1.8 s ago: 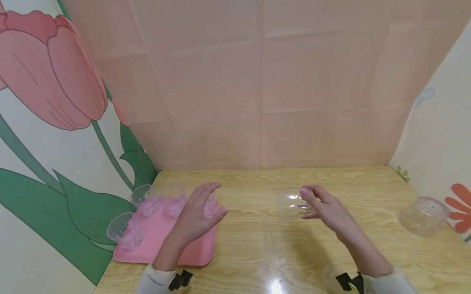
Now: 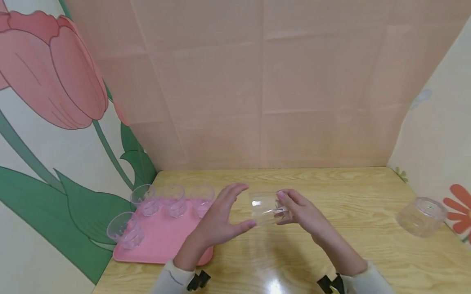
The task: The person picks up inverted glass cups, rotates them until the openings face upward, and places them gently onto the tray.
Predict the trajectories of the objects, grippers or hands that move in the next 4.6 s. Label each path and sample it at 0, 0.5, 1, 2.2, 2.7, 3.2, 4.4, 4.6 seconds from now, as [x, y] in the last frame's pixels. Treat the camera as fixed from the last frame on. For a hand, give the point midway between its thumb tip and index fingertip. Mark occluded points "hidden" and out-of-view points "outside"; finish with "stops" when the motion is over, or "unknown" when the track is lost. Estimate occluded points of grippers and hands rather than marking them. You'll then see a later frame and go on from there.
clear glass cup: [268, 208] [265, 209] [262, 209] [260, 210] [258, 210] [249, 208] [226, 214] [221, 214]
left hand: [261, 204] [264, 205] [266, 207] [266, 209] [262, 208] [253, 206] [232, 209] [228, 209]
right hand: [286, 194] [283, 195] [281, 195] [278, 195] [280, 195] [286, 194] [311, 191] [314, 189]

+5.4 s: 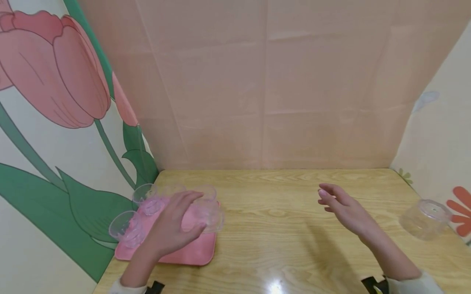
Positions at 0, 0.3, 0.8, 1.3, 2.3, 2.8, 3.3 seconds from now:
clear glass cup: [205, 217] [200, 218] [190, 220] [182, 221] [169, 224] [165, 226] [165, 226]
left hand: [214, 211] [209, 212] [200, 213] [193, 212] [181, 214] [178, 215] [177, 216]
right hand: [329, 189] [337, 189] [350, 190] [364, 190] [396, 188] [411, 190] [423, 193]

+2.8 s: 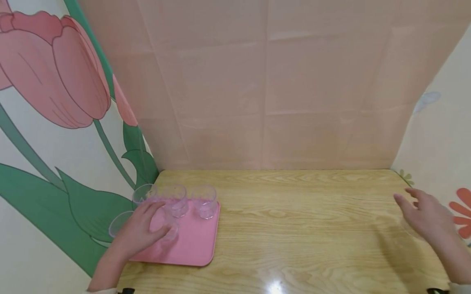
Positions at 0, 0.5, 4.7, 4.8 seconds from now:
right hand: [412, 191] [424, 194] [426, 202] [424, 201]

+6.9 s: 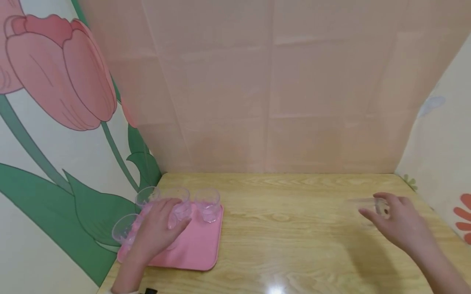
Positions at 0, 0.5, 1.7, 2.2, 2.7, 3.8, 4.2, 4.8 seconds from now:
clear glass cup: [367, 212] [349, 214] [295, 227] [286, 229] [278, 231] [266, 233] [266, 232] [261, 231]
left hand: [195, 210] [207, 213] [239, 217] [245, 218] [253, 220] [265, 228] stops
right hand: [378, 202] [358, 204] [310, 215] [302, 217] [294, 219] [284, 220] [282, 219] [277, 218]

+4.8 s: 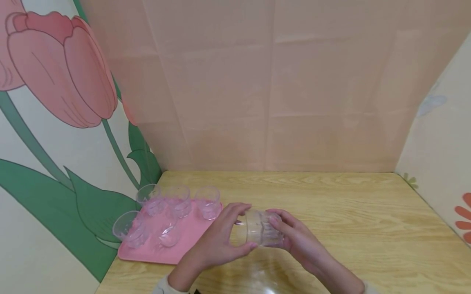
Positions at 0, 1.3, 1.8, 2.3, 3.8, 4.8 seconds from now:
clear glass cup: [261, 229] [247, 229] [238, 230] [227, 233] [201, 233] [201, 233]
left hand: [263, 226] [252, 225] [244, 224] [234, 225] [214, 228] [215, 229]
right hand: [276, 217] [264, 219] [255, 220] [243, 224] [229, 230] [229, 230]

